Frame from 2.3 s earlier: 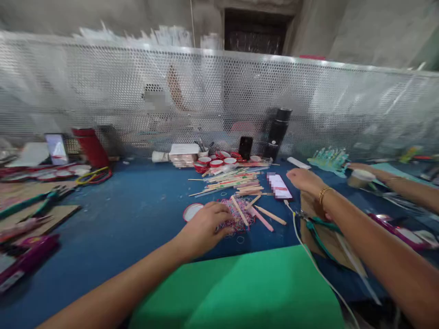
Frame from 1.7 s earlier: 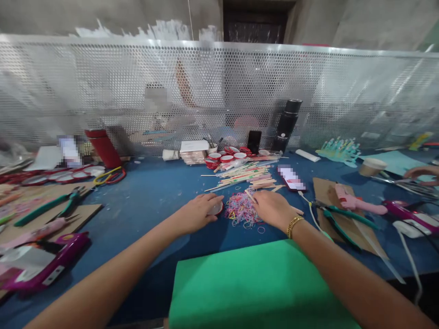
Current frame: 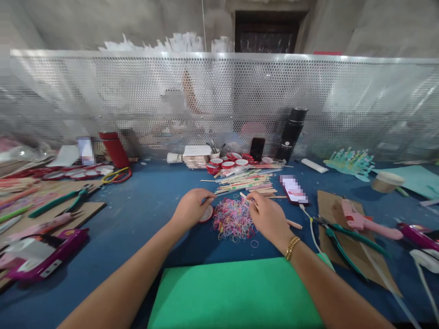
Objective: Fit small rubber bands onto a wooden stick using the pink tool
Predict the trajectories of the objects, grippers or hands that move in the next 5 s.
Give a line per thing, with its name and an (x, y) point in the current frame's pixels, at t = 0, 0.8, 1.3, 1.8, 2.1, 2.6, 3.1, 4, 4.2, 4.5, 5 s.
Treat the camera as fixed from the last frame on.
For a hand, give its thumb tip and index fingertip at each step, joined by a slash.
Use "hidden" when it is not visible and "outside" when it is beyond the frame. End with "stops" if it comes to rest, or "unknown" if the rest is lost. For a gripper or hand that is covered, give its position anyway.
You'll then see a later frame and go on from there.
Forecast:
wooden craft stick: (247, 200) (240, 206) (237, 202) (228, 201) (222, 201) (217, 201) (224, 204) (223, 203) (218, 205) (229, 208) (219, 200)
pink hook tool: (278, 216) (278, 216) (278, 216) (278, 216) (278, 216) (261, 207) (260, 206) (265, 221) stops
wooden craft stick: hidden hidden hidden hidden hidden hidden hidden (262, 205) (242, 200) (243, 203) hidden
left hand: (213, 198)/(217, 199) (214, 206)/(202, 203) (215, 209)/(201, 206) (229, 202)/(234, 203) (226, 199)/(231, 200) (222, 198)/(226, 200) (229, 204)/(231, 208) (229, 206)/(231, 207) (233, 208)/(232, 198) (238, 213)/(231, 223) (232, 202)/(229, 203)
right hand: (254, 204)/(248, 200) (237, 208)/(232, 202) (236, 211)/(230, 199) (233, 217)/(224, 201) (227, 220)/(221, 210) (267, 209)/(269, 210) (268, 206)/(267, 209) (270, 194)/(268, 195) (256, 199)/(252, 198) (249, 197)/(248, 200) (261, 184)/(255, 182)

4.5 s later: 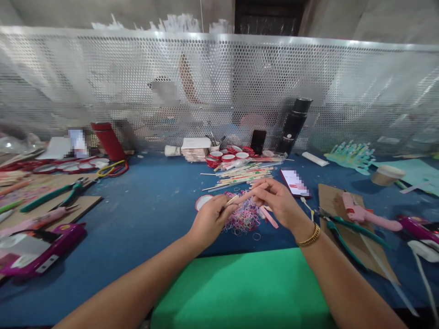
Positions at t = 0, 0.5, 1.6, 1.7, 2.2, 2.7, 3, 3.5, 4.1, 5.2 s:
wooden craft stick: (230, 202) (220, 193) (225, 198) (227, 198) (230, 206) (235, 216) (239, 219) (239, 221) (238, 218) (238, 217)
pink hook tool: (268, 217) (268, 217) hidden hidden (265, 192) (257, 201) (257, 202) (262, 208) (267, 201) (261, 204)
left hand: (239, 207)/(232, 217) (233, 195)/(229, 196) (232, 197)/(233, 204) (235, 198)/(235, 205) (238, 200)/(235, 205) (244, 209)/(239, 216) (245, 211)/(241, 223) stops
right hand: (251, 190)/(250, 193) (263, 177)/(257, 175) (250, 202)/(244, 194) (250, 202)/(242, 197) (246, 202)/(239, 199) (237, 201)/(242, 194) (237, 202)/(242, 195) (245, 203)/(246, 206) (253, 194)/(251, 196) (249, 201)/(248, 208)

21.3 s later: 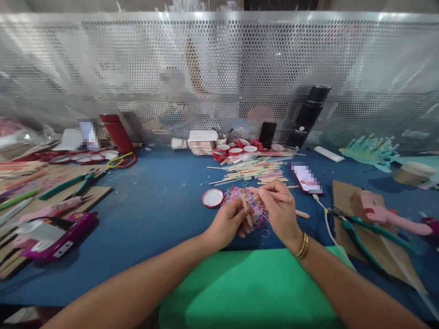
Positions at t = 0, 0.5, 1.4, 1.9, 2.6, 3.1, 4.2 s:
right hand: (259, 190)/(257, 196) (262, 185)/(259, 185) (264, 182)/(262, 186) (264, 191)/(266, 196) (259, 195)/(261, 202) stops

